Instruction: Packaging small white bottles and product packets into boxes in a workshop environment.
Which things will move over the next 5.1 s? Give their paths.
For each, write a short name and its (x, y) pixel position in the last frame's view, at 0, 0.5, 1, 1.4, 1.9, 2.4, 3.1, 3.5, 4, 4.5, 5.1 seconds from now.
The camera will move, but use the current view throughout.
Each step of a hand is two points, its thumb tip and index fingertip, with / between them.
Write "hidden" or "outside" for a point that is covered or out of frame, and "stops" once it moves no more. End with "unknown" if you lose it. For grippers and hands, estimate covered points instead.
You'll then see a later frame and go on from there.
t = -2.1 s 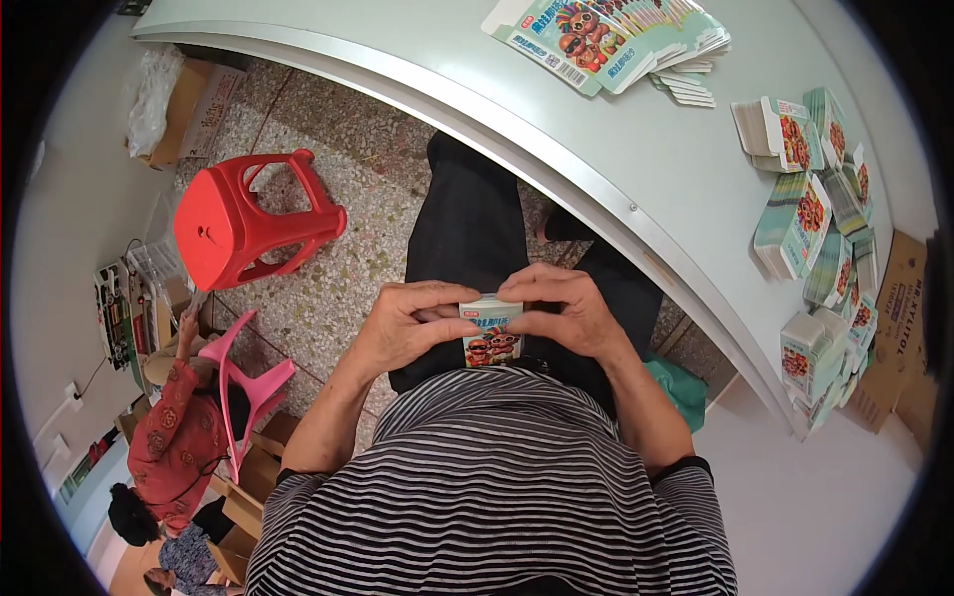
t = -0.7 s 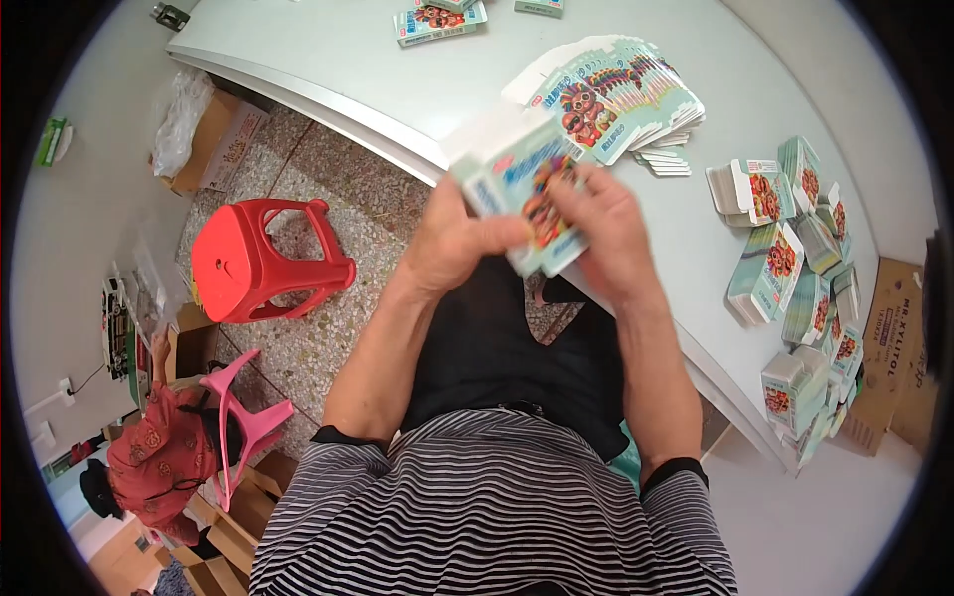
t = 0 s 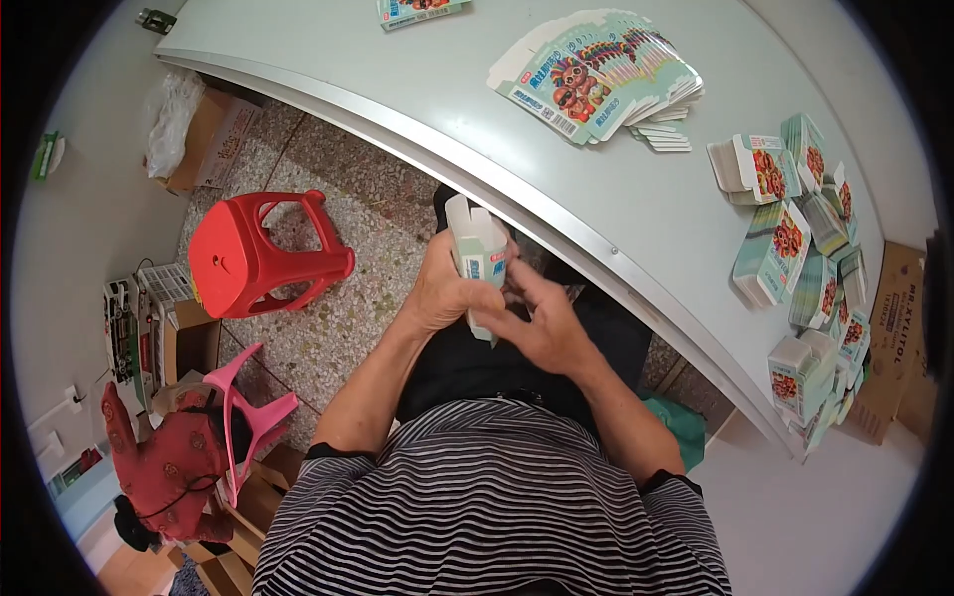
mint green cartoon-printed carton: (481, 268) (478, 328) (481, 302) (483, 337) (483, 358) (482, 364) (466, 330) hidden hidden hidden hidden
mint green cartoon-printed carton: (559, 85) (559, 85) (559, 85) (559, 85) (559, 85) (559, 85) (559, 85) (559, 85) (547, 91) (503, 215) (493, 305)
left hand: (502, 303)/(508, 237) (450, 360)/(511, 299) (468, 288)/(454, 245) (469, 321)/(469, 296) (471, 328)/(472, 310) (465, 338)/(470, 324) (424, 302)/(424, 288) (422, 6)/(443, 17) (490, 105)/(454, 90) (498, 282)/(540, 143) (465, 357)/(540, 276)
right hand: (481, 316)/(483, 263) (502, 328)/(484, 300) (501, 309)/(501, 292) (501, 328)/(499, 296) (509, 327)/(504, 315) (504, 337)/(492, 325) (507, 343)/(503, 292) (584, 137)/(613, 95) (565, 104)/(587, 82) (551, 212)/(532, 186) (513, 316)/(499, 287)

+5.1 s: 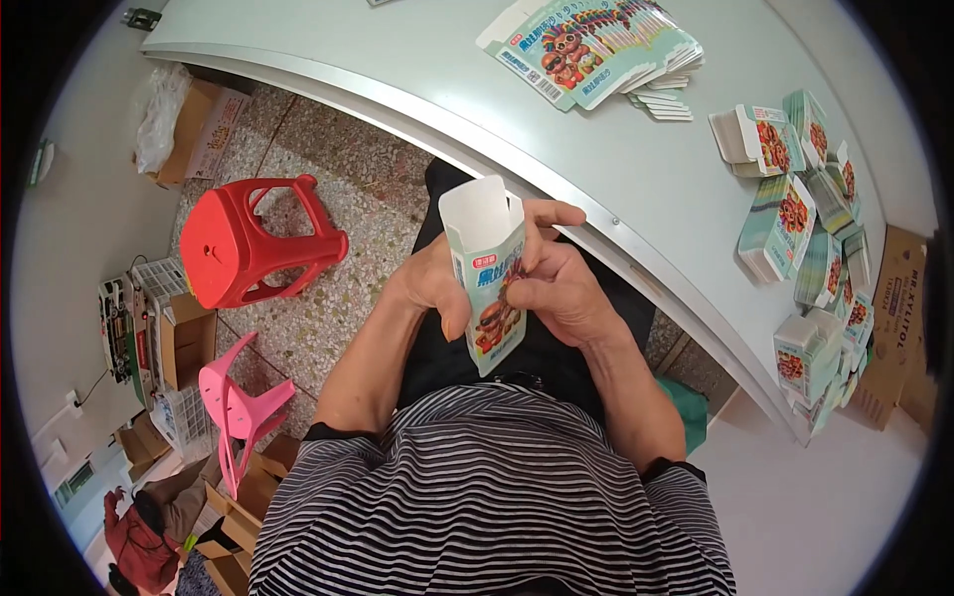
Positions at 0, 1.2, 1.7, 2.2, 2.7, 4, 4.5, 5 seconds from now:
mint green cartoon-printed carton: (489, 280) (484, 331) (480, 335) (479, 342) (472, 327) hidden hidden hidden
mint green cartoon-printed carton: (552, 55) (552, 55) (552, 55) (552, 55) (552, 55) (476, 201) (501, 243) (482, 266)
left hand: (458, 334)/(538, 248) (469, 307)/(467, 290) (463, 304)/(467, 287) (460, 307)/(467, 300) (442, 295)/(444, 284) (468, 230)/(519, 148) (500, 270)/(506, 176) (481, 253)/(447, 212)
right hand: (510, 292)/(495, 261) (507, 318)/(505, 302) (507, 304)/(499, 290) (501, 310)/(489, 300) (504, 311)/(495, 277) (516, 219)/(503, 177) (518, 251)/(514, 237) (503, 261)/(514, 214)

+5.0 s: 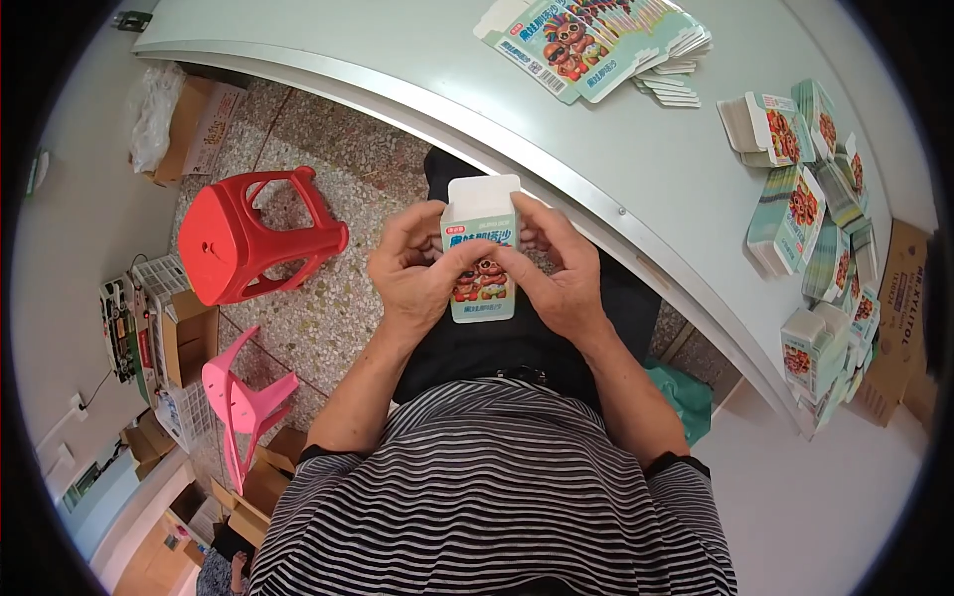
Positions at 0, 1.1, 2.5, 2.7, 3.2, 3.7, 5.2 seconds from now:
mint green cartoon-printed carton: (481, 258) (488, 337) hidden hidden hidden hidden hidden
mint green cartoon-printed carton: (550, 49) (550, 49) (548, 59) (487, 161) (487, 266) (484, 260) (487, 340)
left hand: (481, 245)/(445, 202) (465, 310)/(472, 297) (472, 64)/(425, 48) (476, 235)/(527, 77) (435, 337)/(535, 243) (477, 248)/(455, 201) (465, 310)/(471, 300)
right hand: (503, 252)/(515, 203) (510, 305)/(499, 301) (588, 51)/(596, 51) (544, 161)/(528, 142) (511, 282)/(499, 256) (499, 271)/(500, 237) (511, 313)/(500, 300)

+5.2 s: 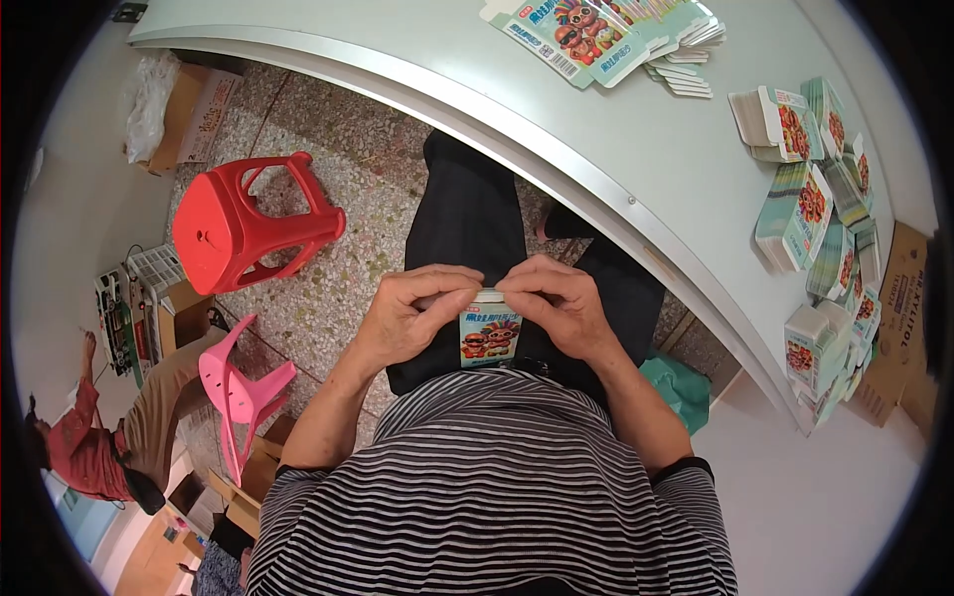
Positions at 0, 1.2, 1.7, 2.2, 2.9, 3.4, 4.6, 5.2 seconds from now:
mint green cartoon-printed carton: (560, 33) (561, 28) (491, 218) (497, 308) (491, 266) (489, 311) (487, 329) (481, 332)
left hand: (466, 299)/(473, 288) (456, 53)/(424, 41) (506, 263)/(526, 166) (492, 349)/(549, 278) (484, 269)/(470, 224) (480, 288)/(476, 269) (470, 293)/(478, 286) (465, 304)/(468, 293)
right hand: (514, 302)/(503, 289) (588, 45)/(603, 39) (506, 255)/(492, 204) (521, 299)/(494, 250) (515, 266)/(527, 226) (511, 287)/(512, 270) (502, 290)/(494, 286) (493, 312)/(486, 290)

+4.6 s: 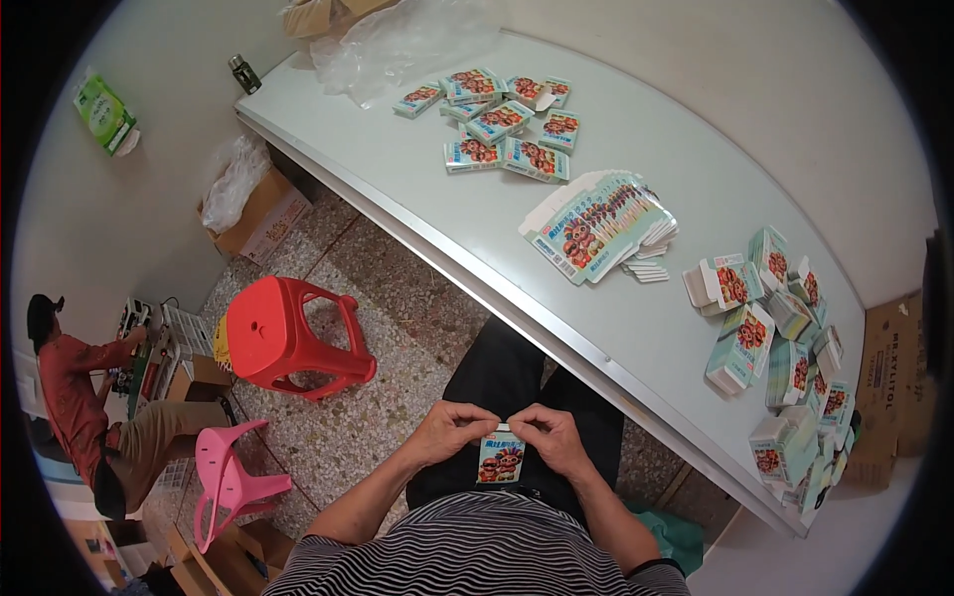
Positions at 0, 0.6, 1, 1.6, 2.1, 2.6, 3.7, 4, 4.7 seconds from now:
mint green cartoon-printed carton: (501, 454) (498, 454) (561, 160) (640, 119) stops
mint green cartoon-printed carton: (568, 240) (568, 240) (568, 240) (575, 230) (523, 335) (496, 403) (509, 404) (502, 408) (502, 438)
left hand: (492, 426)/(498, 423) (486, 434)/(490, 427) (465, 354)/(457, 334) (495, 346)/(490, 330) (517, 391)/(518, 294) (491, 413)/(523, 377) (503, 400)/(494, 359) (489, 401)/(489, 377) (489, 428)/(493, 405)
right hand: (516, 426)/(510, 424) (508, 441)/(504, 425) (590, 245)/(600, 226) (578, 246)/(594, 222) (555, 313)/(544, 314) (515, 406)/(507, 395) (521, 406)/(510, 398) (510, 410)/(508, 398) (520, 429)/(520, 413)

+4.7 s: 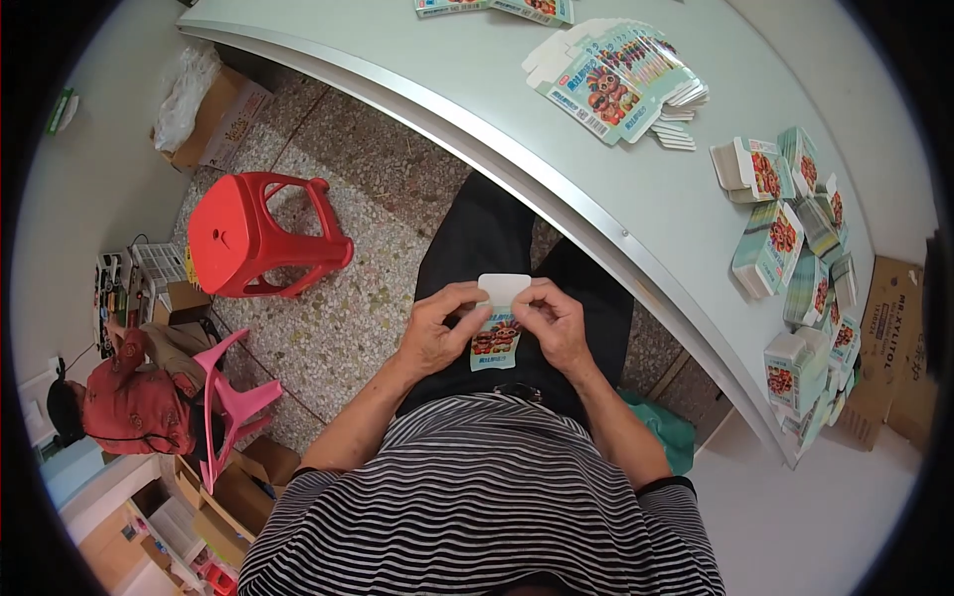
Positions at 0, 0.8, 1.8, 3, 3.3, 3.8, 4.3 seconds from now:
mint green cartoon-printed carton: (496, 328) (497, 330) (496, 339) outside stops
mint green cartoon-printed carton: hidden hidden hidden (572, 94) (610, 101) (563, 290) (565, 333)
left hand: (480, 313)/(483, 286) (481, 299)/(484, 290) (482, 313)/(483, 302) (510, 280)/(511, 264) (556, 276)/(554, 262) (570, 366)/(586, 231) (557, 378)/(596, 317)
right hand: (516, 314)/(516, 295) (519, 299)/(508, 288) (511, 315)/(508, 293) (597, 110)/(630, 73) (620, 121)/(645, 96) (578, 314)/(554, 285) (600, 333)/(552, 306)

